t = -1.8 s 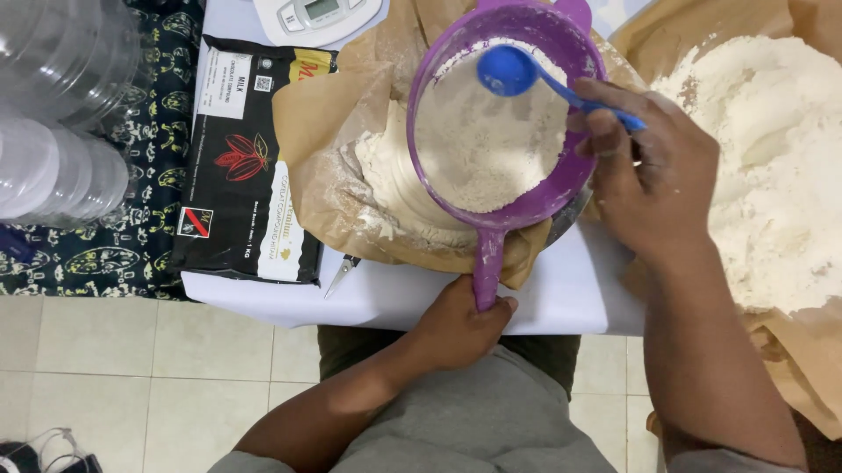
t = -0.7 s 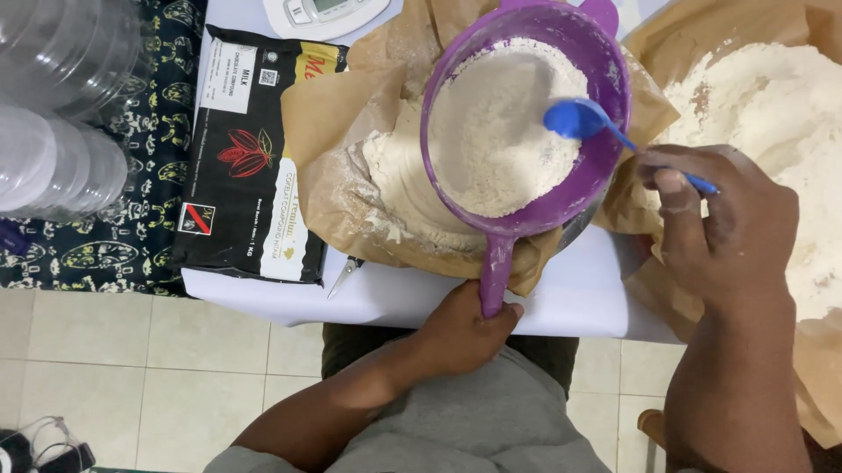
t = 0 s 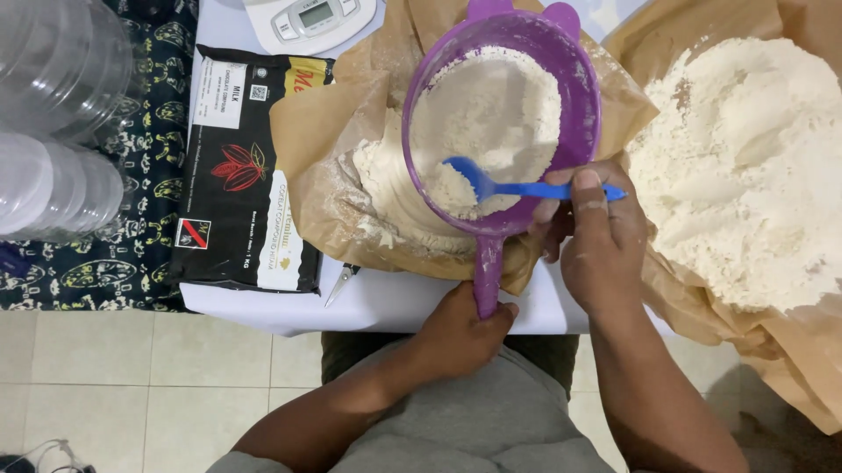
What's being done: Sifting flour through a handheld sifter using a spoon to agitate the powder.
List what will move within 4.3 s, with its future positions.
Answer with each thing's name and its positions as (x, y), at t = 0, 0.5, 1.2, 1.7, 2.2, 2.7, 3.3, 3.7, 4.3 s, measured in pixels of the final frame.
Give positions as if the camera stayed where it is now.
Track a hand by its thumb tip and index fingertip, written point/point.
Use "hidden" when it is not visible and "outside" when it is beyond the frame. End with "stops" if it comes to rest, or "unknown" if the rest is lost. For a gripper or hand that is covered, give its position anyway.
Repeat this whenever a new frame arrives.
blue plastic spoon: (518, 189) (578, 115) (529, 146) (587, 111) (530, 171) (548, 194) (556, 167) (579, 162) (495, 193)
left hand: (508, 299)/(501, 334) (513, 308)/(486, 341) (513, 309)/(485, 343) (513, 309)/(485, 346) (511, 310)/(480, 344) (510, 308)/(481, 337) (510, 308)/(496, 351) (510, 307)/(498, 349) (510, 308)/(483, 343)
right hand: (587, 173)/(551, 179) (677, 90)/(642, 103) (600, 126)/(574, 136) (655, 125)/(625, 117) (588, 193)/(564, 178) (611, 199)/(581, 193) (620, 194)/(590, 185) (645, 193)/(613, 179) (556, 220)/(523, 207)

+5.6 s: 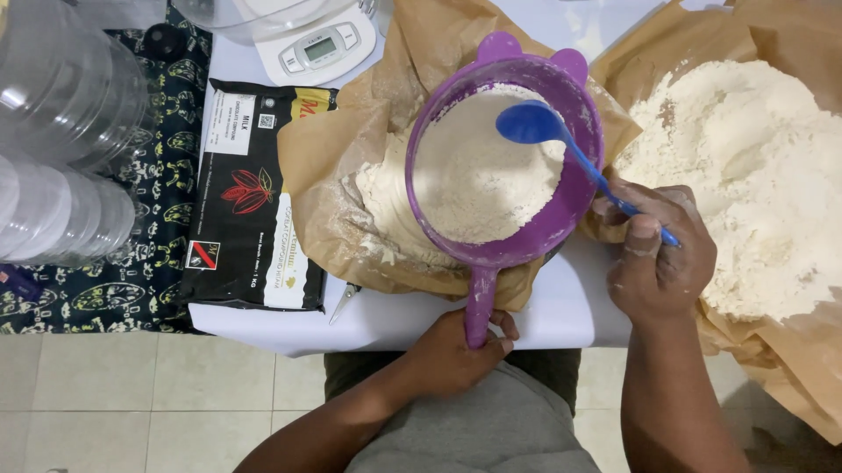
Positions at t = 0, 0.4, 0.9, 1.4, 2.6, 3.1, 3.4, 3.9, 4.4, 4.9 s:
purple handheld sifter: (504, 162) (535, 161) (502, 131) (503, 121) (473, 107) (495, 107) (496, 111) (487, 116) (494, 117) (499, 125)
blue plastic spoon: (580, 158) (618, 157) (649, 166) (658, 167) (670, 176) (660, 174) (656, 176) (661, 176) (623, 147) (561, 198)
left hand: (507, 343)/(510, 341) (516, 364)/(518, 361) (511, 338)/(507, 334) (510, 317)/(519, 290) (493, 290)/(500, 290) (498, 285)/(498, 291) (495, 287)/(494, 297) (485, 289)/(492, 295) (484, 288)/(491, 298) (498, 302)/(488, 309)
right hand: (648, 218)/(619, 189) (707, 237)/(670, 198) (761, 277)/(730, 233) (771, 269)/(734, 221) (790, 273)/(744, 226) (780, 268)/(731, 227) (776, 267)/(734, 231) (779, 269)/(732, 226) (693, 216)/(663, 181) (610, 208)/(574, 207)

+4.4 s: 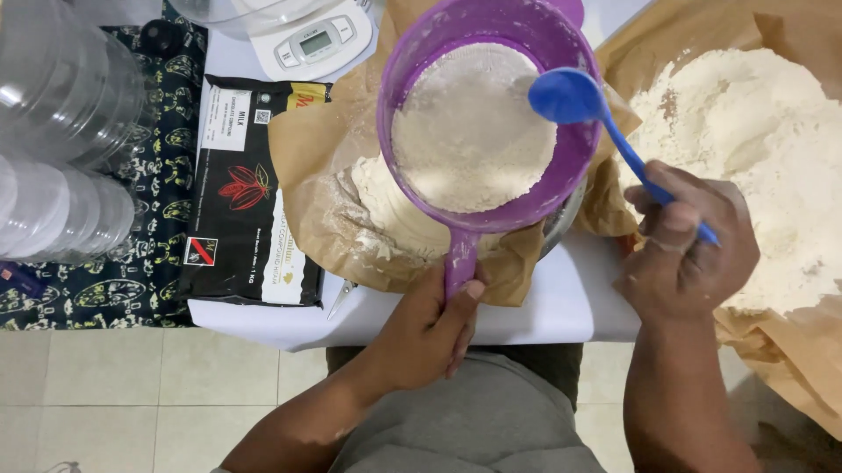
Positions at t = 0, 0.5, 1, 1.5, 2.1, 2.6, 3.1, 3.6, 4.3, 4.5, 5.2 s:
purple handheld sifter: (488, 112) (494, 120) (478, 141) (490, 153) (466, 146) (469, 150) (474, 150) (478, 153) (479, 155) (489, 159) (498, 144)
blue plastic spoon: (618, 141) (555, 193) (502, 172) (524, 120) (558, 105) (541, 120) (545, 118) (529, 164) (525, 182) (520, 126) (483, 189)
left hand: (479, 285)/(486, 294) (493, 298)/(484, 306) (498, 313)/(488, 306) (499, 325)/(492, 321) (492, 311)/(493, 310) (492, 312)/(494, 311) (491, 314)/(494, 314) (493, 317)/(499, 315) (487, 319)/(494, 317) (494, 325)/(499, 322) (495, 321)/(497, 313)
right hand: (688, 210)/(660, 175) (604, 203)/(569, 203) (577, 128)/(529, 159) (618, 79)/(567, 98) (667, 66)/(615, 85) (628, 80)/(592, 100) (631, 87)/(592, 106) (616, 118)/(579, 141) (600, 138)/(567, 159) (587, 143)/(556, 138) (528, 210)/(504, 190)

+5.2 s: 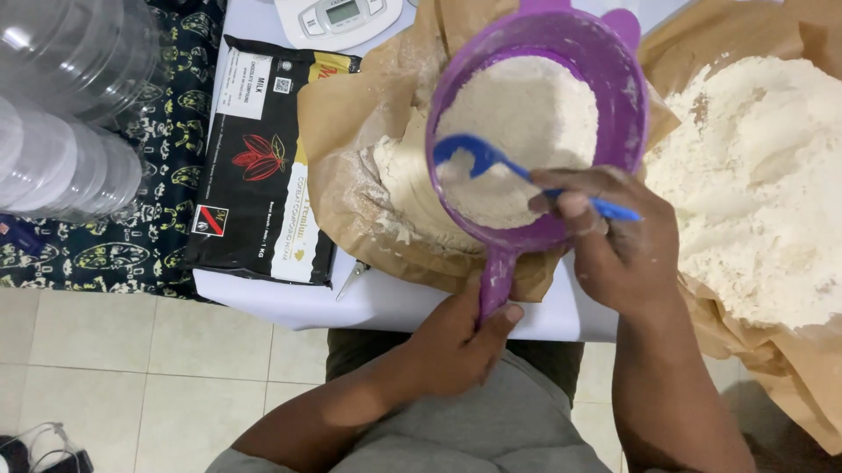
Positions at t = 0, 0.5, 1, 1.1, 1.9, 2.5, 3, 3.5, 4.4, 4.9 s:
purple handheld sifter: (535, 129) (495, 92) (498, 90) (494, 89) (512, 84) (542, 102) (577, 116) (563, 112) (514, 93) (518, 109)
blue plastic spoon: (522, 173) (627, 127) (670, 132) (664, 131) (677, 135) (668, 137) (690, 140) (679, 145) (566, 184) (523, 135)
left hand: (517, 312)/(517, 304) (497, 285)/(495, 281) (484, 270)/(487, 274) (485, 271)/(489, 274) (488, 276)/(493, 279) (495, 281)/(498, 284) (509, 285)/(510, 286) (499, 286)/(496, 289) (500, 276)/(488, 287) (499, 291)/(484, 296)
right hand: (571, 199)/(542, 177) (678, 176)/(653, 143) (739, 184)/(707, 153) (737, 186)/(706, 154) (742, 193)/(714, 155) (738, 195)/(708, 159) (762, 202)/(731, 169) (748, 202)/(719, 170) (607, 192)/(565, 196) (600, 96)/(549, 120)

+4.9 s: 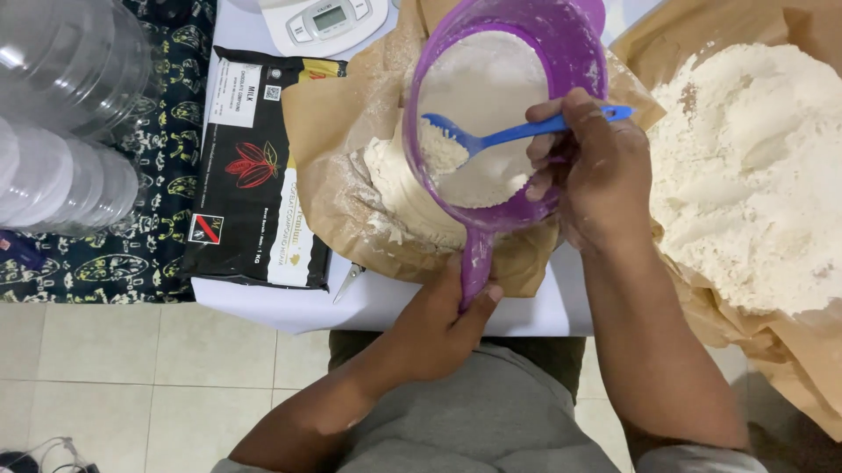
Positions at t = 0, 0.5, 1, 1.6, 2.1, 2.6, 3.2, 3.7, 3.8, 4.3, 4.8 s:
purple handheld sifter: (504, 110) (505, 124) (508, 125) (506, 131) (503, 134) (498, 134) (493, 139) (489, 134) (491, 138) (488, 134) (488, 130)
blue plastic spoon: (510, 135) (577, 87) (608, 84) (602, 88) (593, 92) (574, 93) (542, 129) (557, 116) (531, 140) (564, 123) (569, 133)
left hand: (493, 290)/(479, 296) (500, 294)/(496, 295) (491, 294)/(488, 294) (489, 304)/(488, 302) (487, 304)/(486, 301) (485, 303)/(483, 302) (482, 303)/(481, 304) (480, 304)/(481, 302) (480, 303)/(480, 302) (481, 299)/(479, 299) (482, 298)/(481, 295)
right hand: (583, 95)/(535, 120) (666, 37)/(614, 65) (703, 41)/(651, 69) (690, 43)/(644, 74) (671, 49)/(633, 70) (610, 107)/(588, 107) (563, 163)/(549, 155) (580, 151)/(564, 140) (567, 168)/(552, 157) (589, 170)/(572, 152) (598, 181)/(580, 160)

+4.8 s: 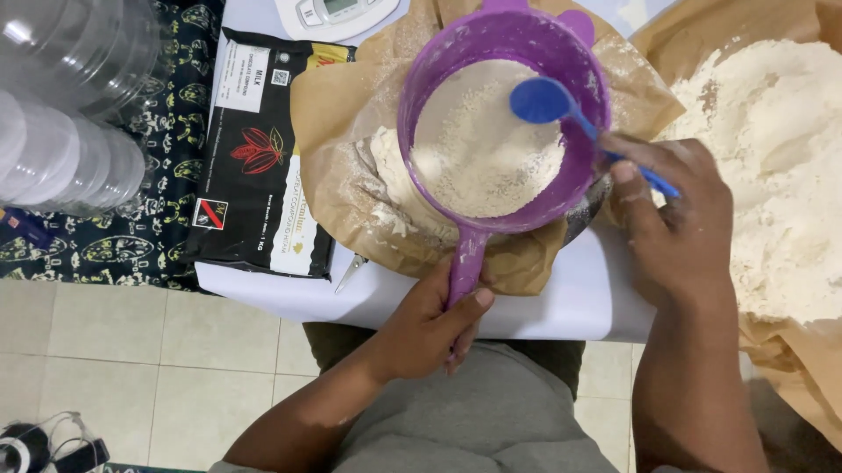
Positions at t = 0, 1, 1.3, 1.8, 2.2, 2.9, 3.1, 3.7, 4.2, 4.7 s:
purple handheld sifter: (503, 122) (535, 133) (503, 120) (519, 129) (517, 134) (522, 128) (519, 130) (523, 124) (529, 121) (505, 109)
blue plastic spoon: (587, 127) (539, 131) (604, 132) (543, 172) (618, 113) (623, 104) (573, 123) (513, 176) (540, 153) (550, 170)
left hand: (489, 295)/(488, 292) (494, 309)/(493, 302) (478, 298)/(476, 294) (495, 303)/(483, 305) (495, 304)/(490, 305) (498, 298)/(494, 302) (500, 296)/(494, 301) (497, 292)/(488, 297) (489, 292)/(482, 297) (475, 283)/(470, 291)
right hand: (616, 178)/(597, 156) (580, 180)/(560, 158) (635, 167)/(617, 157) (617, 148)/(581, 161) (697, 90)/(659, 102) (677, 99)/(647, 104) (617, 138)/(595, 132) (556, 203)/(533, 180) (577, 176)/(556, 158) (589, 191)/(567, 175)

